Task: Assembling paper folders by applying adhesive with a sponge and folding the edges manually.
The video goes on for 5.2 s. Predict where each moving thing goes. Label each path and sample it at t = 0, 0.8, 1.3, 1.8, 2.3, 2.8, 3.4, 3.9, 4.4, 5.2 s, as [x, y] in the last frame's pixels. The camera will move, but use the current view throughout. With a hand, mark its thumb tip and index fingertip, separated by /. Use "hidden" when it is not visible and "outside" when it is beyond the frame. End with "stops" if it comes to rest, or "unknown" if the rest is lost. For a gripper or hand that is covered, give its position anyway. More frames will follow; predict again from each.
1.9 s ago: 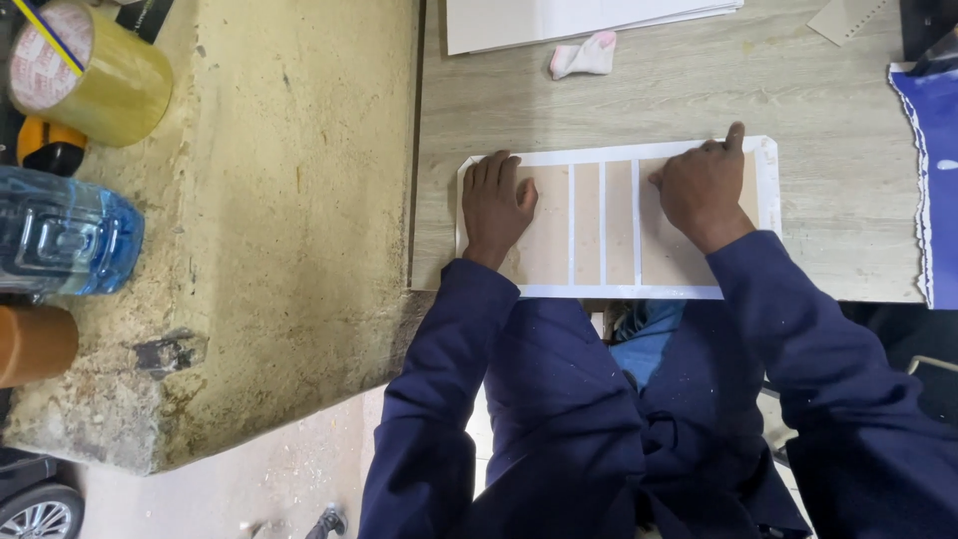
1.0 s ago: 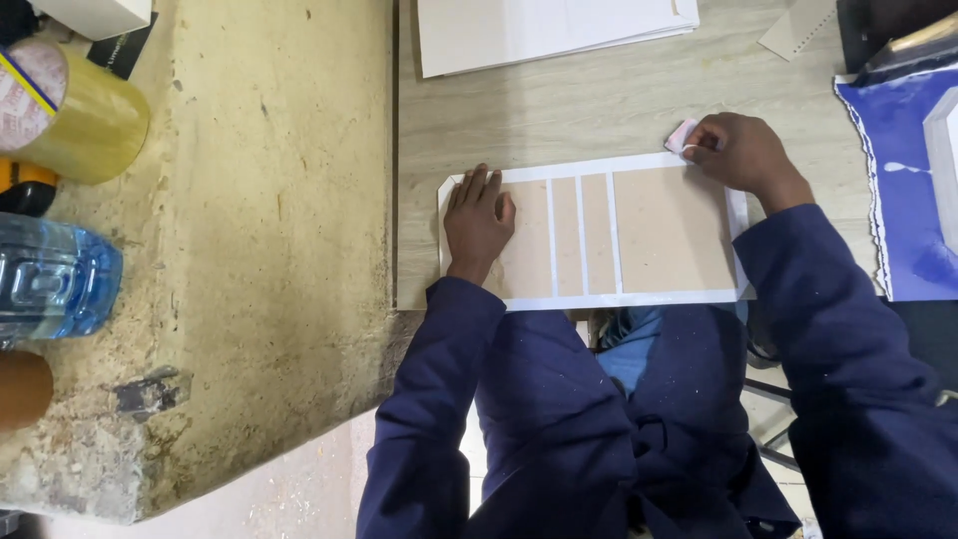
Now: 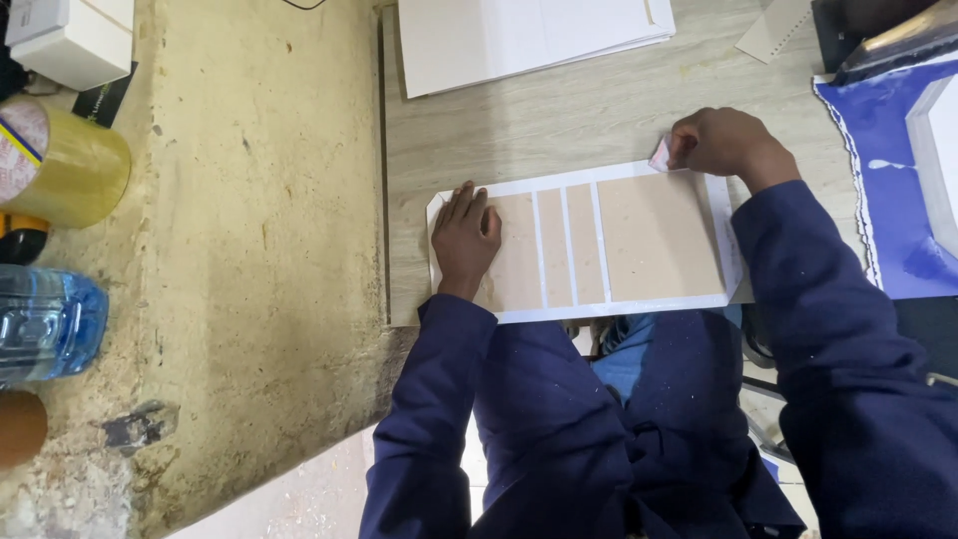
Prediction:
white-edged cardboard folder cover: [579, 244] [580, 242] [579, 244] [580, 252] [563, 319] [603, 288] [659, 264] [574, 236] stops
small pink and white cloth pad: [663, 153] [449, 184] [694, 128] [729, 103] stops
left hand: [490, 210]/[485, 191] [488, 207]/[483, 226] [486, 219]/[471, 253] [527, 348]/[521, 337] [488, 313]/[484, 304] [549, 367]/[530, 316] [507, 298]/[504, 295] [458, 204]/[450, 196] [532, 186]/[522, 178] [540, 205]/[545, 178]
right hand: [684, 165]/[674, 163] [456, 191]/[462, 190] [720, 133]/[703, 136] [595, 206]/[597, 172] [554, 296]/[531, 219] [608, 240]/[617, 227] [778, 113]/[792, 100] [661, 165]/[666, 152] [562, 198]/[570, 161] [567, 204]/[575, 190]

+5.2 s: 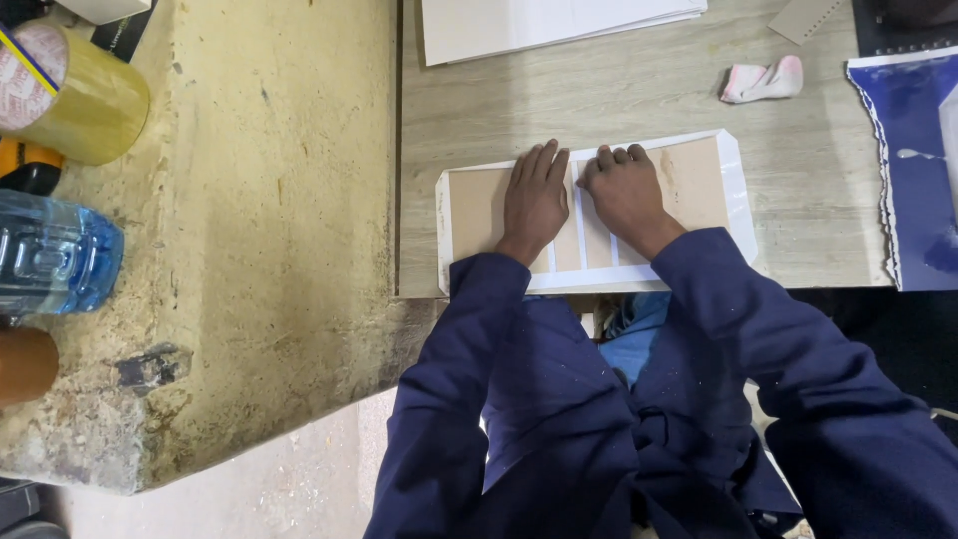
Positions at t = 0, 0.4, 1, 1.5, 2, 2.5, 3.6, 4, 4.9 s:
small pink and white cloth pad: [760, 81] [760, 81] [760, 81] [760, 81] [760, 81] [760, 81] [668, 137] [489, 161] [540, 164]
left hand: [559, 179]/[565, 151] [556, 182]/[565, 168] [535, 181]/[523, 154] [526, 181]/[523, 169] [511, 188]/[494, 174] [502, 187]/[483, 159] [501, 184]/[484, 163] [498, 186]/[481, 167] [498, 185]/[492, 177]
right hand: [586, 179]/[594, 166] [581, 177]/[576, 159] [580, 173]/[610, 124] [603, 169]/[616, 164] [620, 165]/[646, 151] [644, 162]/[671, 159] [699, 139]/[677, 143] [497, 168]/[497, 168] [551, 172]/[553, 158]

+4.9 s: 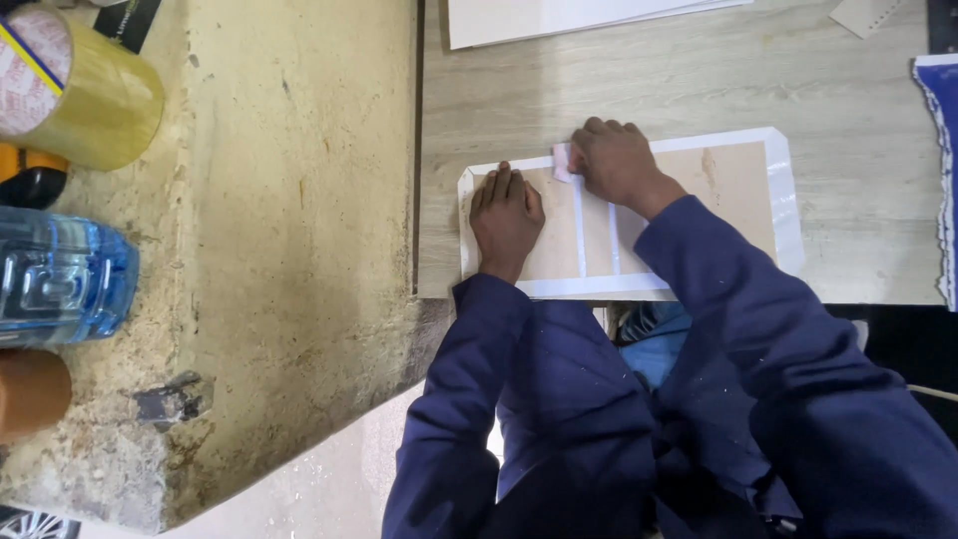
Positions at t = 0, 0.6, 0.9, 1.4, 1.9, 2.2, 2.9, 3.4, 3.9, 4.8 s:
white-edged cardboard folder cover: [626, 217] [624, 215] [623, 278] [594, 287] [598, 266] [600, 276] [605, 284] [606, 281] stops
small pink and white cloth pad: [566, 160] [718, 96] stops
left hand: [523, 184]/[518, 175] [617, 322]/[597, 332] [488, 325]/[471, 320] [458, 192]/[457, 169] [495, 162]/[498, 148] [500, 162]/[498, 147] [506, 168]/[507, 158] [510, 171]/[512, 160] [508, 172]/[517, 158] [535, 146]/[536, 140]
right hand: [579, 170]/[581, 155] [610, 173]/[626, 125] [602, 236]/[625, 194] [643, 265]/[647, 254] [665, 105]/[653, 97] [666, 124]/[669, 110] [690, 142]/[676, 133] [686, 136]/[677, 136] [690, 135]/[684, 140] [688, 117]/[664, 124]

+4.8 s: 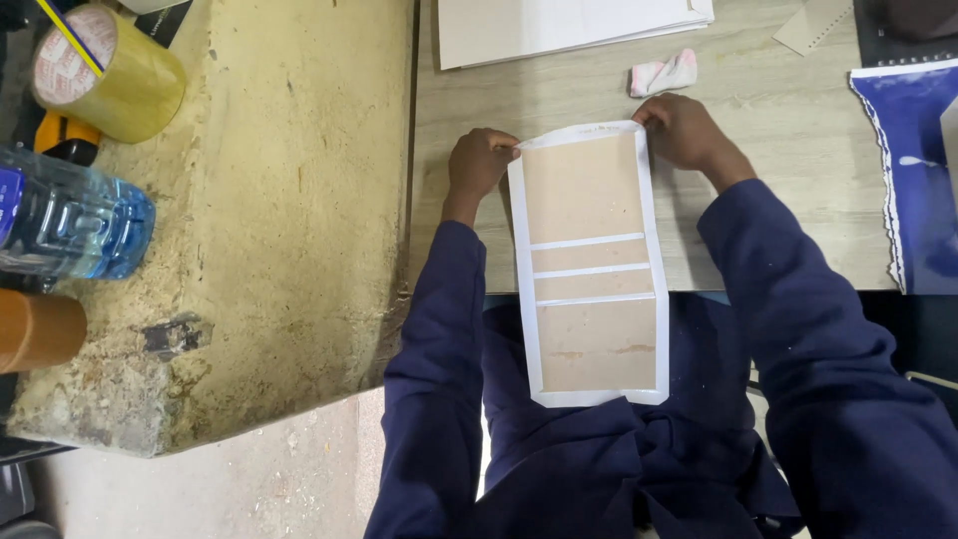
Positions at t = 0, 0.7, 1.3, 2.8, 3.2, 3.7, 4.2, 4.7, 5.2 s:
white-edged cardboard folder cover: [590, 269] [587, 268] [586, 270] [591, 268] [582, 260] [639, 260] [590, 268] stops
left hand: [519, 149]/[521, 145] [521, 196]/[521, 175] [522, 189]/[528, 172] [495, 183]/[509, 173] [483, 181]/[492, 176] [485, 183]/[493, 170] [509, 160]/[492, 146] [502, 152]/[505, 149] [505, 155]/[506, 153]
right hand: [657, 122]/[636, 129] [538, 181]/[541, 177] [555, 188]/[605, 151] [539, 325]/[526, 333] [536, 347]/[514, 348] [762, 86]/[788, 72] [641, 168]/[641, 146] [636, 128]/[627, 124] [633, 126]/[634, 119]

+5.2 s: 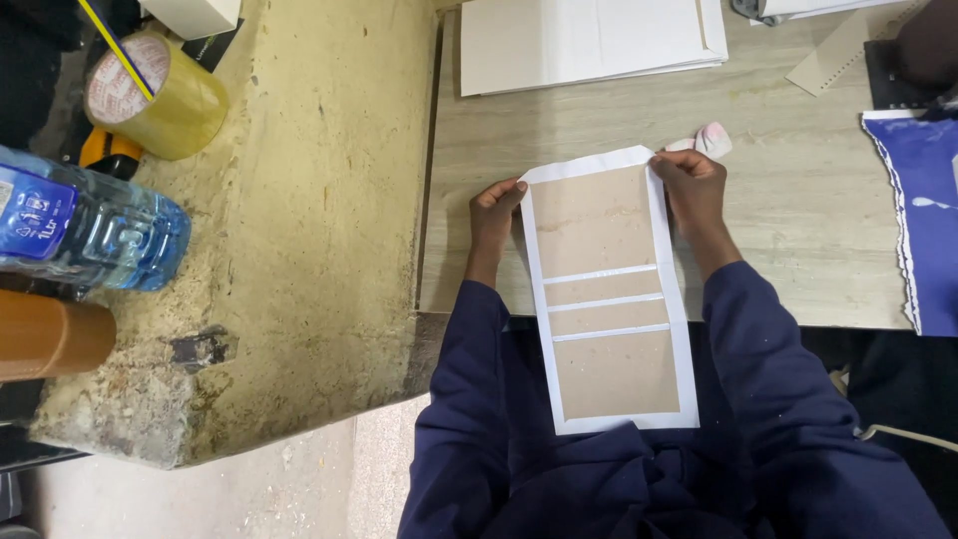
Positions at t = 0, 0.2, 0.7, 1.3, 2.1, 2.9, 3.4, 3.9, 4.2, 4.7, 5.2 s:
small pink and white cloth pad: [702, 142] [702, 142] [702, 142] [702, 142] [702, 142] [702, 142] [702, 142] [702, 142] [702, 142] [634, 157] [660, 181]
left hand: [526, 182]/[526, 180] [524, 184]/[526, 182] [529, 187]/[529, 181] [526, 187]/[528, 176] [528, 182]/[537, 192] [542, 188]/[543, 185] [567, 207]/[559, 203] [560, 213]/[566, 200] [563, 224]/[581, 190] [570, 220]/[587, 202] [566, 217]/[584, 205]
right hand: [653, 160]/[655, 153] [656, 163]/[653, 154] [657, 153]/[661, 165] [655, 155]/[662, 172] [660, 153]/[663, 173] [588, 211]/[600, 178] [583, 219]/[590, 201] [598, 215]/[641, 173] [596, 215]/[637, 189] [634, 156]/[635, 145] [671, 174]/[665, 175]

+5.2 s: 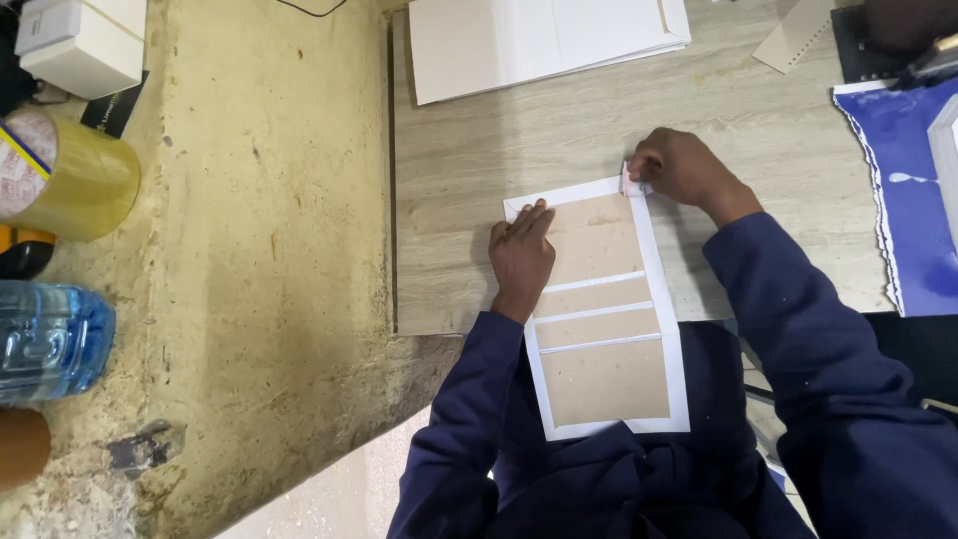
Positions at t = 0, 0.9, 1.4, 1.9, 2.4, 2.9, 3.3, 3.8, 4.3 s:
white-edged cardboard folder cover: [594, 307] [593, 303] [599, 303] [579, 320] [564, 175] [604, 233] stops
small pink and white cloth pad: [632, 178] [718, 172] [715, 210] [658, 279] [659, 287] [718, 255] [667, 270] [596, 157] [611, 277]
left hand: [537, 227]/[554, 213] [528, 231]/[531, 213] [535, 364]/[530, 359] [534, 299]/[519, 277] [595, 281]/[608, 227] [552, 247]/[519, 211] [553, 246]/[523, 211] [547, 241]/[520, 209] [546, 240]/[525, 212]
right hand: [641, 173]/[635, 174] [717, 167]/[724, 166] [713, 204]/[719, 206] [651, 276]/[655, 275] [643, 307]/[650, 280] [703, 270]/[716, 261] [648, 306]/[639, 288] [596, 177]/[589, 168] [621, 295]/[609, 283]

